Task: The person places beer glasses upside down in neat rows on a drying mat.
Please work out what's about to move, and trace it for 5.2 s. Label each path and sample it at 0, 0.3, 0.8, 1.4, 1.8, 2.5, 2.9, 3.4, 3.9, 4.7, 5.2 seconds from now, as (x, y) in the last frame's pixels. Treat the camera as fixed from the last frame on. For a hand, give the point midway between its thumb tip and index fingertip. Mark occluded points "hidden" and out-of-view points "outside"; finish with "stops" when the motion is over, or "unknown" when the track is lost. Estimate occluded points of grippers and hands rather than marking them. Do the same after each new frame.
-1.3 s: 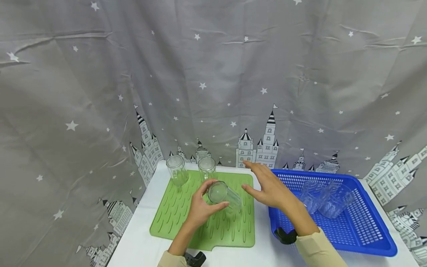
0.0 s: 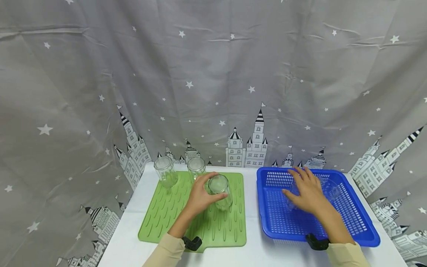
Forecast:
clear glass beer mug: (220, 192) (220, 191) (222, 186) (227, 177) (227, 173) stops
left hand: (215, 183) (215, 183) (217, 177) (222, 169) (223, 166) (221, 163) (219, 165) (199, 177) (165, 200) (156, 220) (156, 221)
right hand: (277, 179) (284, 181) (285, 183) (284, 188) (285, 191) unknown

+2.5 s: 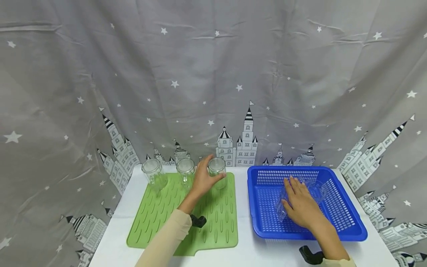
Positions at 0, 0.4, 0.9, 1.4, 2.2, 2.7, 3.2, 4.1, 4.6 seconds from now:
clear glass beer mug: (286, 203) (286, 203) (286, 203) (286, 203) (286, 203) (286, 203) (278, 206) (277, 196) (274, 195)
left hand: (211, 164) (208, 166) (188, 179) (153, 204) (146, 224) stops

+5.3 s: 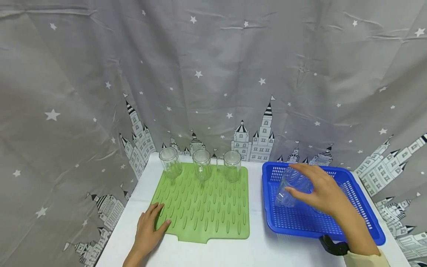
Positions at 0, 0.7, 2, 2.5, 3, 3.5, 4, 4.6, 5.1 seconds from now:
clear glass beer mug: (292, 187) (256, 187) (215, 199) (209, 201) (208, 201) (211, 199) (203, 205) (194, 201) (184, 198)
left hand: (159, 210) (156, 209) (191, 210) (202, 205) (203, 204) (198, 203) (196, 199) (189, 195) (177, 190)
right hand: (278, 177) (242, 179) (201, 191) (195, 193) (196, 193) (208, 178) (212, 176) (223, 177) (247, 176)

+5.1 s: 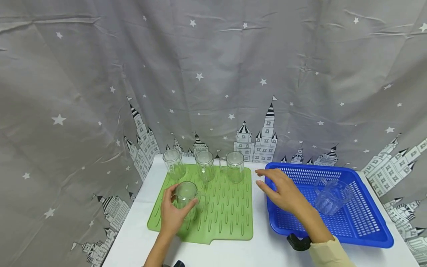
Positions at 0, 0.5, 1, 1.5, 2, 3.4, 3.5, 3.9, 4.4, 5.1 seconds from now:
clear glass beer mug: (187, 199) (183, 196) (181, 194) stops
left hand: (180, 191) (175, 189) (173, 187) (172, 188) (172, 189) (169, 211) stops
right hand: (249, 177) (277, 177) (296, 181) (311, 181) (316, 183) (319, 182) (319, 182) (319, 183) (319, 184) (319, 190)

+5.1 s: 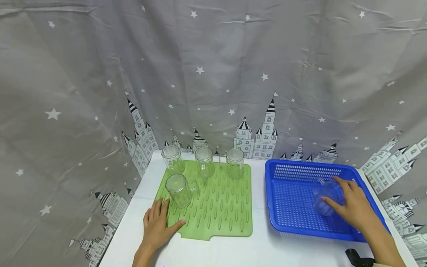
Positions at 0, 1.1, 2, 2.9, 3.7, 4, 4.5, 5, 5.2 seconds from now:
clear glass beer mug: (330, 198) (328, 190) (306, 184) (276, 181) (250, 189) (242, 191) (235, 193) stops
left hand: (169, 208) (169, 208) (169, 215) (191, 209) (212, 203) (219, 201) (226, 201) stops
right hand: (319, 187) (316, 179) (295, 174) (263, 171) (237, 180) (229, 182) (221, 184) stops

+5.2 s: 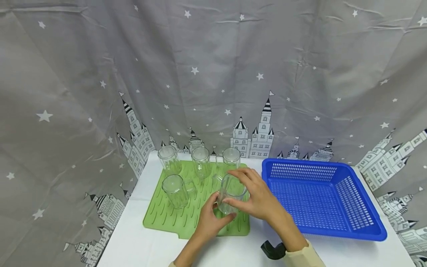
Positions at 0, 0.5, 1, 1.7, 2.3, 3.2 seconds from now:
clear glass beer mug: (232, 194) (233, 191) (235, 191) (220, 203) (220, 198) (218, 190)
left hand: (223, 202) (218, 199) (214, 196) (213, 197) (213, 191) (212, 185)
right hand: (218, 185) (231, 177) (237, 176) (238, 177) (242, 179) (249, 182)

